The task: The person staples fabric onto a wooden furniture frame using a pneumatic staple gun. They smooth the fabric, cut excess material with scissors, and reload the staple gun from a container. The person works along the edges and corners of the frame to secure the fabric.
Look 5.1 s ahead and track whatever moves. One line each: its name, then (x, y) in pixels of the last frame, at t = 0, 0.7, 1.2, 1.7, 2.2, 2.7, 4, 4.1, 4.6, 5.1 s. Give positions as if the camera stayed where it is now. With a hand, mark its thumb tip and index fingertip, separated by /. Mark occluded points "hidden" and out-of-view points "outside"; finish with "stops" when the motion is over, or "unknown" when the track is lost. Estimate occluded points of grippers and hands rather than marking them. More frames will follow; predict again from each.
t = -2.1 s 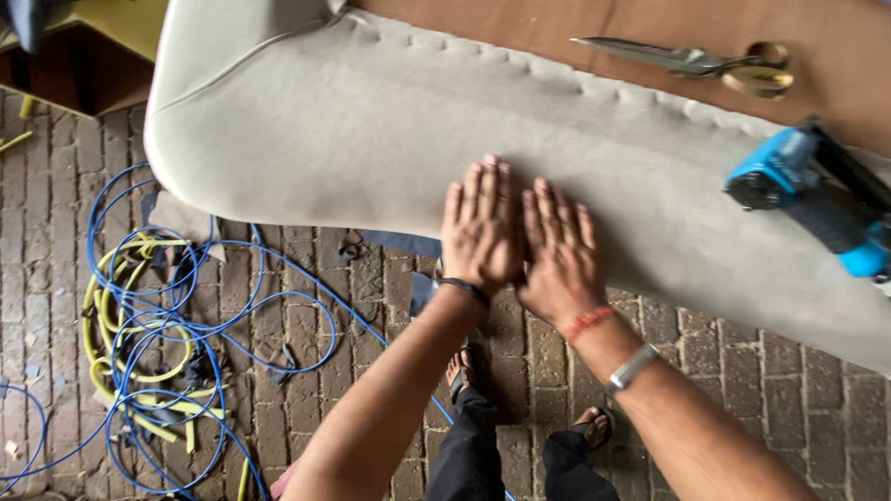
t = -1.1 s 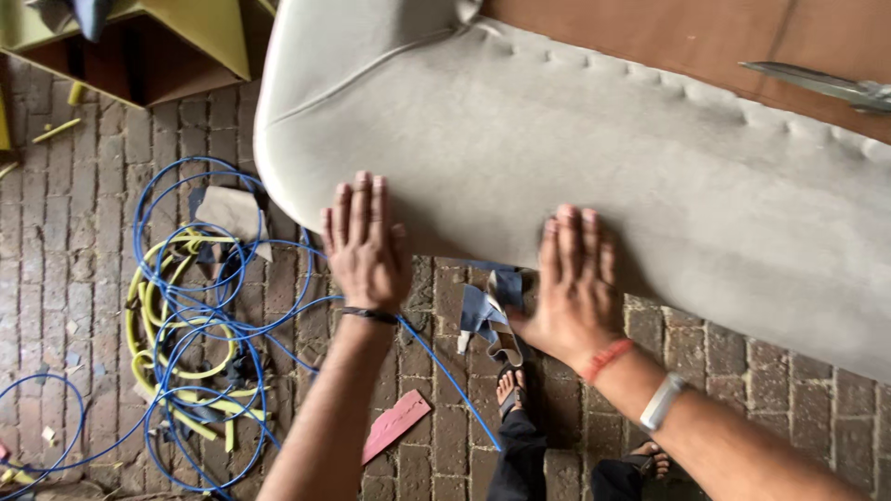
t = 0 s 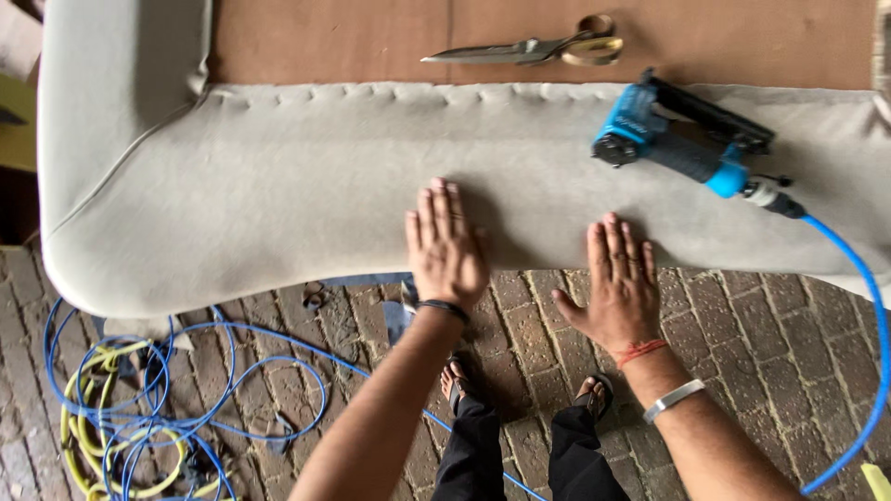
blue pneumatic staple gun: (682, 139) (682, 139) (682, 139) (682, 139) (682, 139) (661, 188) (857, 413) (828, 415) (754, 378) outside
left hand: (475, 228)/(446, 186) (586, 233)/(576, 184) (583, 276)/(583, 222) (542, 319)/(527, 280) (586, 260)/(576, 209) (589, 299)/(592, 242) (644, 244)/(639, 196) (644, 243)/(638, 194) (646, 241)/(634, 191) (681, 240)/(672, 186)
right hand: (550, 288)/(596, 220) (548, 278)/(610, 212) (588, 284)/(592, 221) (688, 330)/(691, 296) (673, 282)/(700, 238) (642, 243)/(665, 194) (850, 403)/(831, 408) (819, 405)/(804, 411) (750, 366)/(741, 369) outside

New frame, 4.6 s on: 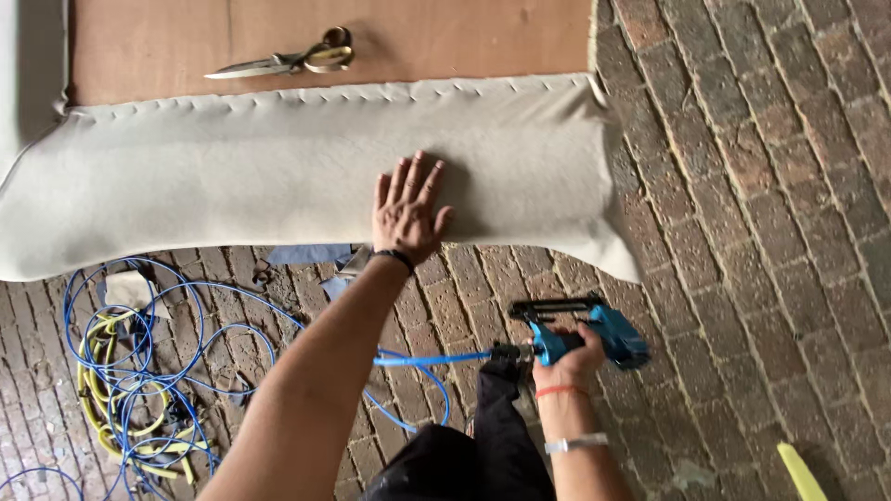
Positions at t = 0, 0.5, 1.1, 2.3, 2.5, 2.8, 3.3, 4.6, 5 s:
blue pneumatic staple gun: (574, 334) (607, 110) (444, 106) (467, 97) (467, 97) (467, 97) (467, 97) (524, 263) (499, 231)
light grey upholstery fabric: (306, 174) (306, 174) (306, 174) (368, 122) (363, 121) (367, 113) (364, 110) (372, 87) (360, 85)
left hand: (452, 208)/(438, 162) (464, 205)/(450, 155) (458, 189)/(435, 137) (501, 188)/(529, 143) (499, 188)/(519, 133) (498, 201)/(514, 145) (490, 160)/(496, 125) (491, 151)/(500, 119) (487, 147)/(493, 119)
right hand: (587, 325)/(579, 327) (636, 138)/(628, 117) (494, 110)/(459, 70) (519, 216)/(543, 187) (524, 218)/(555, 195) (521, 167)/(530, 152) (510, 192)/(506, 200) (550, 249)/(538, 241) (526, 215)/(514, 211)

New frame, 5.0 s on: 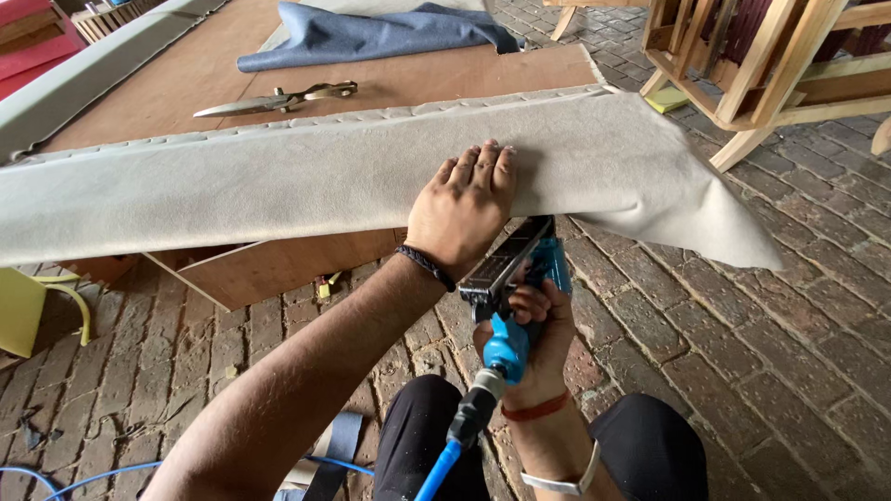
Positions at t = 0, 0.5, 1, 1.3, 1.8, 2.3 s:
blue pneumatic staple gun: (518, 295) (462, 302) (418, 299) (388, 305) (350, 306) (663, 292)
light grey upholstery fabric: (355, 178) (314, 175) stops
left hand: (492, 186)/(497, 147) (419, 225)/(440, 149) (385, 175)/(421, 133) (366, 158)/(379, 138) (296, 164)/(294, 132) (592, 170)/(612, 140)
right hand: (550, 285)/(533, 276) (493, 289)/(475, 280) (447, 275)/(426, 270) (424, 285)/(399, 285) (387, 283)/(379, 303) (698, 278)/(656, 268)

